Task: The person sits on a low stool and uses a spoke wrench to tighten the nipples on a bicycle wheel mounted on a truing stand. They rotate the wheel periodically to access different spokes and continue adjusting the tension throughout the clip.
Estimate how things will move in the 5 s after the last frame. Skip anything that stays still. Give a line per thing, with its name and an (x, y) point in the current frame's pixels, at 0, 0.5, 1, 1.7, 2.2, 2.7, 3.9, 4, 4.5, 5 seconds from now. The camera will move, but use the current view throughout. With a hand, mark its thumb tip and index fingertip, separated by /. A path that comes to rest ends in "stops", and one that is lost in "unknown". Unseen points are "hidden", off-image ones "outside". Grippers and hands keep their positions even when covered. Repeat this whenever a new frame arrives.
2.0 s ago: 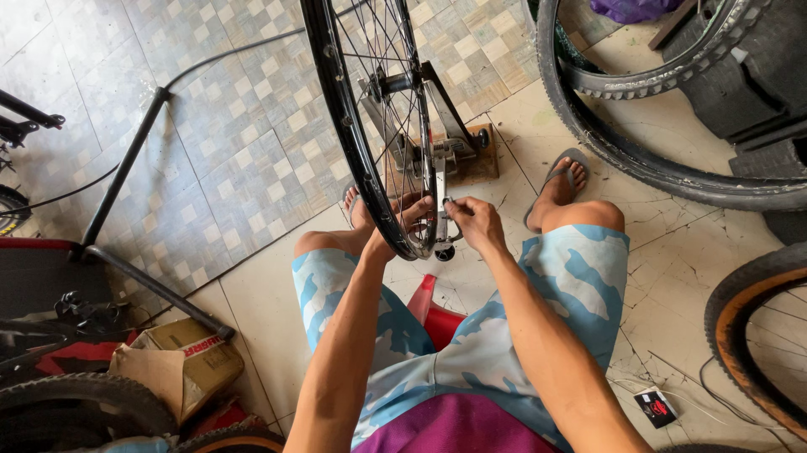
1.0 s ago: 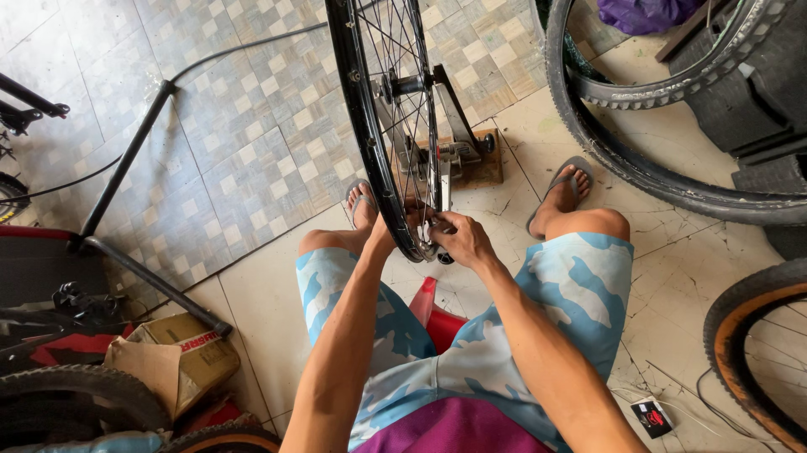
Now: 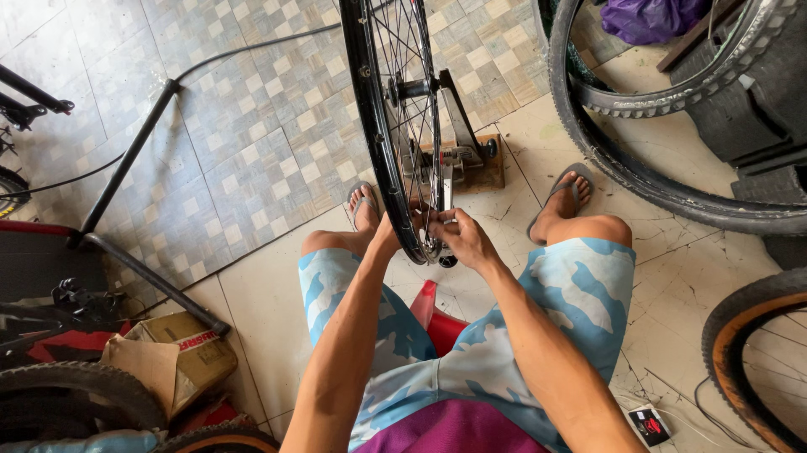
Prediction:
small ring-shaped spoke wrench: (431, 226) (436, 228) (435, 231) (435, 230) (436, 230) (448, 210) (436, 232) stops
left hand: (429, 215)/(425, 212) (432, 215)/(430, 211) (434, 216)/(429, 211) (434, 214)/(423, 212) (434, 215)/(424, 214) (434, 211)/(428, 209) (430, 217)/(427, 217) (430, 216)/(428, 217) (432, 226)/(418, 229) (427, 229)/(431, 223)
right hand: (433, 229)/(437, 221) (442, 221)/(437, 219) (438, 233)/(440, 225) (437, 233)/(437, 226) (442, 224)/(435, 230) (452, 215)/(450, 218) (436, 230)/(438, 234) (435, 233)/(437, 236) (428, 245)/(438, 219) (434, 241)/(440, 210)

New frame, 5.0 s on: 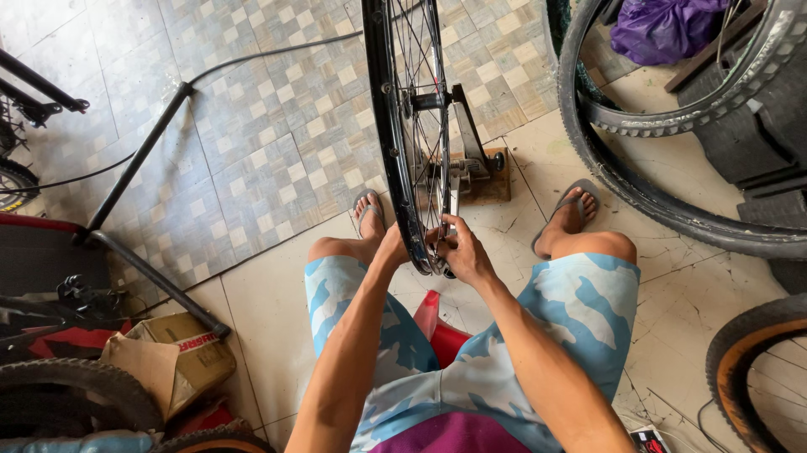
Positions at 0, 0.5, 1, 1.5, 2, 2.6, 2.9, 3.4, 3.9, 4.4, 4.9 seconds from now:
small ring-shaped spoke wrench: (441, 240) (443, 239) (441, 238) (434, 236) (454, 218) (435, 240) (434, 238) (436, 236) (437, 236) (446, 220) (441, 236)
left hand: (431, 234)/(435, 229) (437, 235)/(440, 231) (436, 230)/(421, 231) (423, 219)/(427, 217) (429, 223)/(426, 223) (428, 225)/(424, 222) (427, 220)/(423, 230) (427, 222)/(424, 231) (432, 222)/(421, 233) (419, 220)/(428, 216) (434, 223)/(433, 223)
right hand: (438, 247)/(444, 217) (441, 248)/(446, 214) (433, 249)/(452, 213) (435, 242)/(430, 231) (453, 224)/(457, 229) (432, 244)/(440, 242) (435, 243)/(436, 237) (430, 241)/(437, 231) (442, 230)/(435, 231) (448, 220)/(446, 227) (445, 231)/(443, 235)

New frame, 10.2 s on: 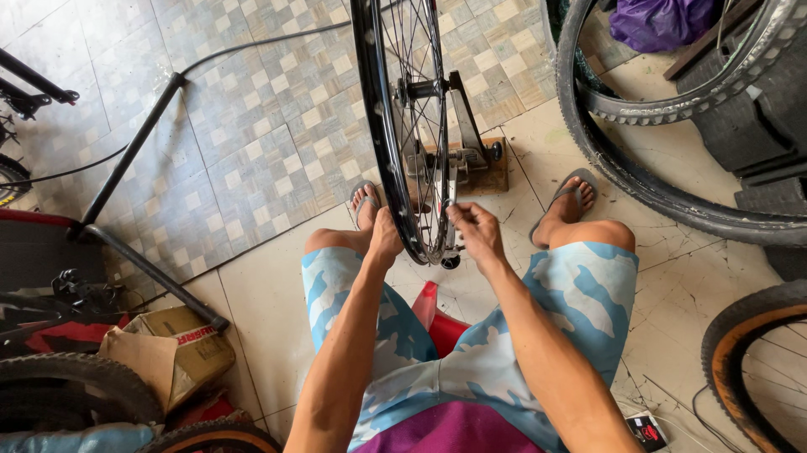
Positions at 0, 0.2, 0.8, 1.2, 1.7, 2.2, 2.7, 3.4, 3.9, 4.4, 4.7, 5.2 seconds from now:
small ring-shaped spoke wrench: (451, 209) (454, 216) (431, 228) stops
right hand: (450, 212)/(448, 215) (455, 217)/(457, 220) (429, 234)/(439, 223) (437, 233)/(438, 221) (437, 232)/(438, 223) (441, 228)/(437, 227) (433, 226)/(431, 237) (436, 230)/(440, 236) (426, 235)/(424, 229) (431, 230)/(434, 223) (435, 235)/(435, 228) (436, 227)/(433, 228)

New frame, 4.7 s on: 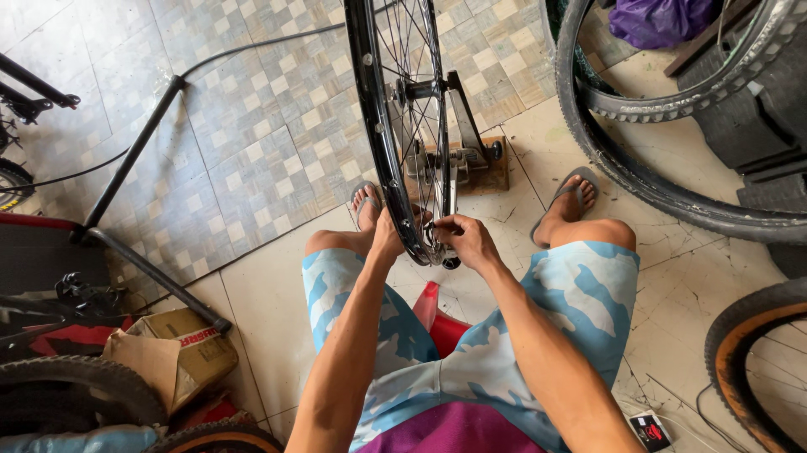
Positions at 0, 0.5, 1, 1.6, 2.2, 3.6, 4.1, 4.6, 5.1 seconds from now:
right hand: (436, 234)/(436, 226) (437, 226)/(434, 227) (443, 226)/(449, 233) (432, 234)/(444, 222) (438, 217)/(440, 215) (435, 225)/(431, 225) (440, 228)/(445, 233) (437, 231)/(434, 228) (428, 241)/(442, 226)

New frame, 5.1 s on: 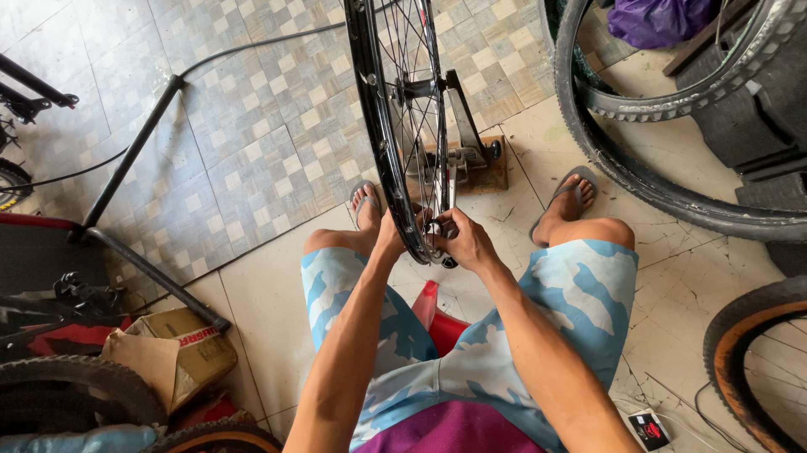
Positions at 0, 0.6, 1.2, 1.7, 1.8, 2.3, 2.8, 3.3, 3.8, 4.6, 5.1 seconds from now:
small ring-shaped spoke wrench: (434, 228) (438, 227) (438, 227) (429, 230) (427, 231) (450, 217) (434, 230) (436, 229) (435, 227) (450, 220) (435, 228)
left hand: (428, 211)/(421, 213) (429, 212)/(423, 213) (429, 220)/(417, 217) (421, 196)/(414, 216) (415, 195)/(417, 205) (421, 202)/(415, 208) (428, 211)/(422, 212) stops
right hand: (427, 241)/(441, 225) (431, 236)/(442, 207) (429, 243)/(441, 205) (436, 238)/(430, 226) (435, 235)/(428, 229) (450, 220)/(453, 223) (437, 229)/(437, 231) (436, 232)/(438, 225) (426, 237)/(439, 220) (445, 219)/(453, 219) (436, 240)/(443, 213)

